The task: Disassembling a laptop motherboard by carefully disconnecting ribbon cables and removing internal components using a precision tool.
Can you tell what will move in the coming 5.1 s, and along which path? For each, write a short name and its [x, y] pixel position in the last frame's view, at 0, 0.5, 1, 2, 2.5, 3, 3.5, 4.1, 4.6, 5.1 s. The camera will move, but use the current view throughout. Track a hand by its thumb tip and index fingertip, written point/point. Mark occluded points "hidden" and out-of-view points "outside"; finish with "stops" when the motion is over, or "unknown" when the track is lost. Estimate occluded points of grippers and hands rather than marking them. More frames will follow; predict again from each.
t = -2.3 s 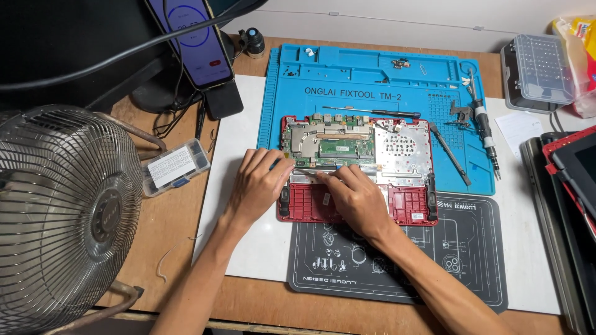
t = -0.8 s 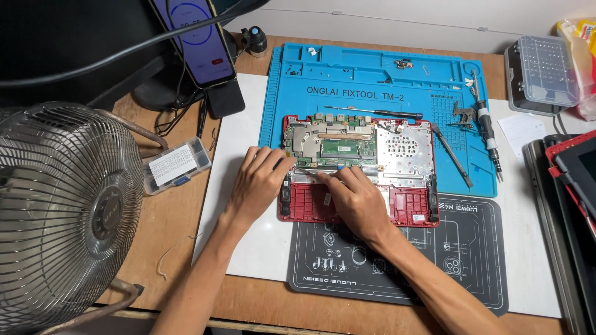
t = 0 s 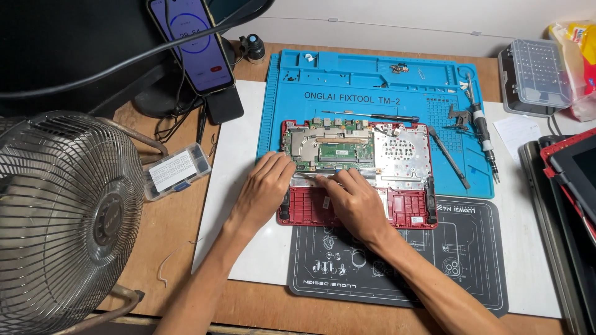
left hand: [286, 170]/[294, 170] [287, 171]/[295, 170] [288, 171]/[295, 170] [287, 171]/[295, 170] [286, 171]/[295, 169] [289, 170]/[295, 167] [290, 171]/[296, 169] [290, 170]/[296, 168] [299, 174]/[298, 173] [298, 176]/[301, 175]

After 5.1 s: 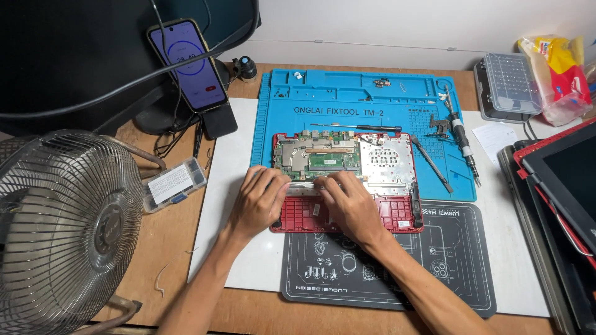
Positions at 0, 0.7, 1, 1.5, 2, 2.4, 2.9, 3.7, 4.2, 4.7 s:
red laptop base with exposed motherboard: [345, 181] [343, 182] [343, 182] [333, 185] [332, 186] [332, 186] [332, 186] [332, 186] [332, 186] [331, 181]
metal tweezers: [312, 182] [419, 152] [421, 154] [416, 154] [398, 162] [417, 158] [419, 164] [448, 162] [456, 177] [456, 177]
left hand: [288, 185]/[291, 184] [277, 173]/[274, 157] [272, 171]/[269, 156] [273, 171]/[272, 159] [273, 172]/[272, 159] [273, 172]/[272, 162] [271, 172]/[269, 164] [271, 173]/[269, 165] [269, 173]/[272, 163] [271, 176]/[270, 153]
right hand: [321, 188]/[317, 182] [412, 164]/[418, 177] [414, 166]/[417, 182] [412, 165]/[411, 184] [395, 170]/[395, 185] [415, 166]/[418, 162] [421, 176]/[419, 156] [451, 167]/[449, 158] [399, 171]/[399, 165] [401, 172]/[403, 157]

